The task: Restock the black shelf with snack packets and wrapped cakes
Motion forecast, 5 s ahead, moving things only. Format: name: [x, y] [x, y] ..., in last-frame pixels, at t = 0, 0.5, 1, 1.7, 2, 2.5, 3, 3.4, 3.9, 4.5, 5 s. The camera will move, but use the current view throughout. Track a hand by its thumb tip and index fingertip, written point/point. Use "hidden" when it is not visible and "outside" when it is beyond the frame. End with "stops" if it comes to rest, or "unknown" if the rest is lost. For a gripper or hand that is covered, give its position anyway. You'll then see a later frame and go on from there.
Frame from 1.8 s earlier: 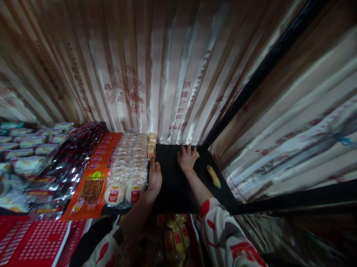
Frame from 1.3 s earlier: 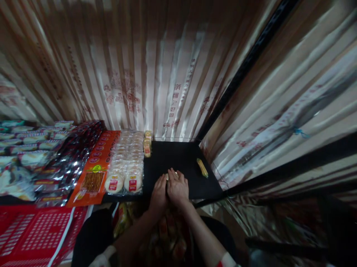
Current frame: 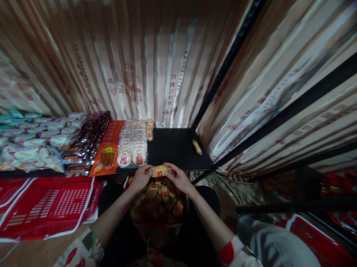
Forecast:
yellow wrapped cake: [159, 171] [158, 164] [154, 139] [151, 136] stops
yellow wrapped cake: [197, 147] [197, 147] [197, 147] [197, 147] [197, 147] [197, 147] [197, 147] [197, 147] [199, 149] [179, 153] [167, 159]
left hand: [154, 168]/[155, 170] [158, 157]/[159, 157] [161, 152]/[159, 146] [154, 143]/[152, 139] [156, 144]/[153, 139] [157, 145]/[154, 138] [157, 145]/[154, 139] [159, 143]/[155, 138] [158, 142]/[155, 138] [164, 152]/[166, 146] [158, 162]/[163, 153]
right hand: [165, 173]/[162, 166] [159, 166]/[157, 161] [156, 144]/[155, 142] [154, 139]/[154, 135] [156, 128]/[155, 127] [156, 125]/[151, 126] [156, 121]/[149, 123] [158, 122]/[150, 125] [185, 139]/[185, 136] [180, 155]/[181, 152] [173, 159]/[171, 157]

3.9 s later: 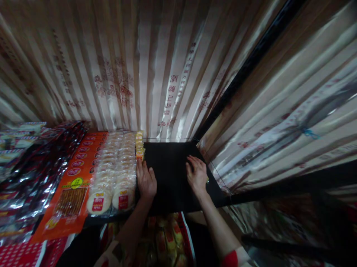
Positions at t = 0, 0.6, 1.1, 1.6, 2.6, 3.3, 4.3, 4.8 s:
yellow wrapped cake: [205, 177] [178, 183] [163, 204] [161, 208] [141, 164] stops
left hand: [150, 169]/[146, 161] [158, 189]/[161, 177] [150, 216]/[157, 199] [151, 214]/[148, 209] [146, 183]/[142, 174] [144, 175]/[141, 166] outside outside/[156, 258]
right hand: [187, 164]/[185, 158] [181, 191]/[181, 183] [174, 209]/[170, 204] [173, 199]/[170, 207] [143, 168]/[144, 157] [142, 166]/[142, 162] [159, 251]/[161, 244] [164, 256]/[166, 234]

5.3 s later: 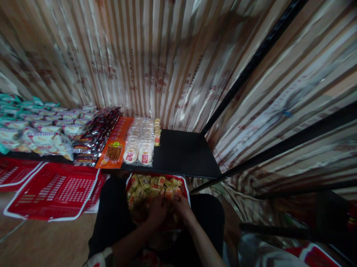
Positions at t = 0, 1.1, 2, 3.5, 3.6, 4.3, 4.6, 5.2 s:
yellow wrapped cake: [169, 200] [158, 143] [158, 143] [158, 143] [158, 143] [158, 143] [158, 143] hidden
yellow wrapped cake: hidden hidden hidden [164, 181] [164, 179] [164, 173] [163, 158] [158, 144]
left hand: [164, 203]/[167, 197] [162, 153]/[159, 147] [162, 153]/[161, 148] [159, 187]/[161, 179] [160, 185]/[162, 177] [159, 170]/[166, 168] [158, 164]/[159, 155] [162, 157]/[160, 150]
right hand: [169, 196]/[169, 193] [160, 149]/[161, 141] [161, 150]/[161, 141] [173, 177]/[170, 176] [172, 175]/[170, 173] [166, 174]/[163, 167] [164, 160]/[164, 157] [159, 148]/[161, 147]

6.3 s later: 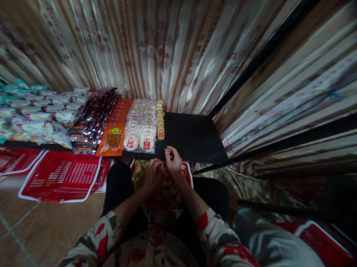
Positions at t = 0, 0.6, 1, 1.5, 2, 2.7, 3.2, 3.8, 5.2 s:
yellow wrapped cake: hidden hidden [162, 183] [166, 145] [161, 135] stops
yellow wrapped cake: hidden hidden hidden hidden hidden hidden hidden [151, 172] [159, 178]
left hand: [159, 167]/[164, 164] [152, 195]/[156, 186] [159, 195]/[165, 187] [165, 161]/[169, 151] [162, 147]/[163, 140] [164, 148]/[163, 140] [154, 166]/[159, 160] [146, 176]/[149, 169] [155, 181]/[155, 174]
right hand: [168, 152]/[167, 148] [158, 185]/[156, 183] [165, 182]/[165, 177] [169, 150]/[168, 143] [164, 140]/[164, 134] [164, 142]/[162, 134] [163, 155]/[163, 149] [151, 174]/[150, 166] [162, 180]/[164, 178]

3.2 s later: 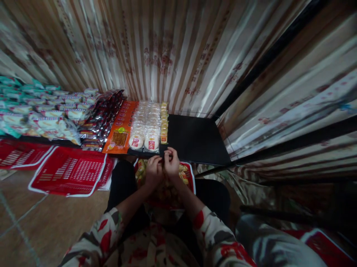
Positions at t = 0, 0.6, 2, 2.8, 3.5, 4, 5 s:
yellow wrapped cake: hidden [154, 170] [163, 173] [167, 141] stops
left hand: [158, 164]/[162, 159] [150, 175]/[153, 168] [158, 179]/[158, 172] [165, 159]/[166, 150] [165, 154]/[166, 145] stops
right hand: [167, 154]/[167, 149] [154, 173]/[153, 165] [165, 178]/[167, 176] [168, 144]/[169, 139] [167, 145]/[168, 136] [167, 144]/[169, 137] [175, 119]/[164, 118]

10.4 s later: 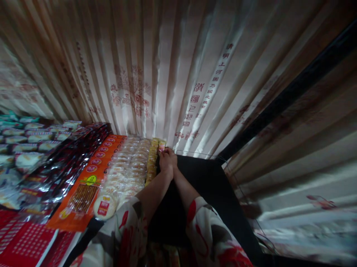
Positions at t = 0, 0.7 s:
yellow wrapped cake: [162, 148] [158, 154]
right hand: [163, 155]/[162, 153] [172, 256]/[170, 256]

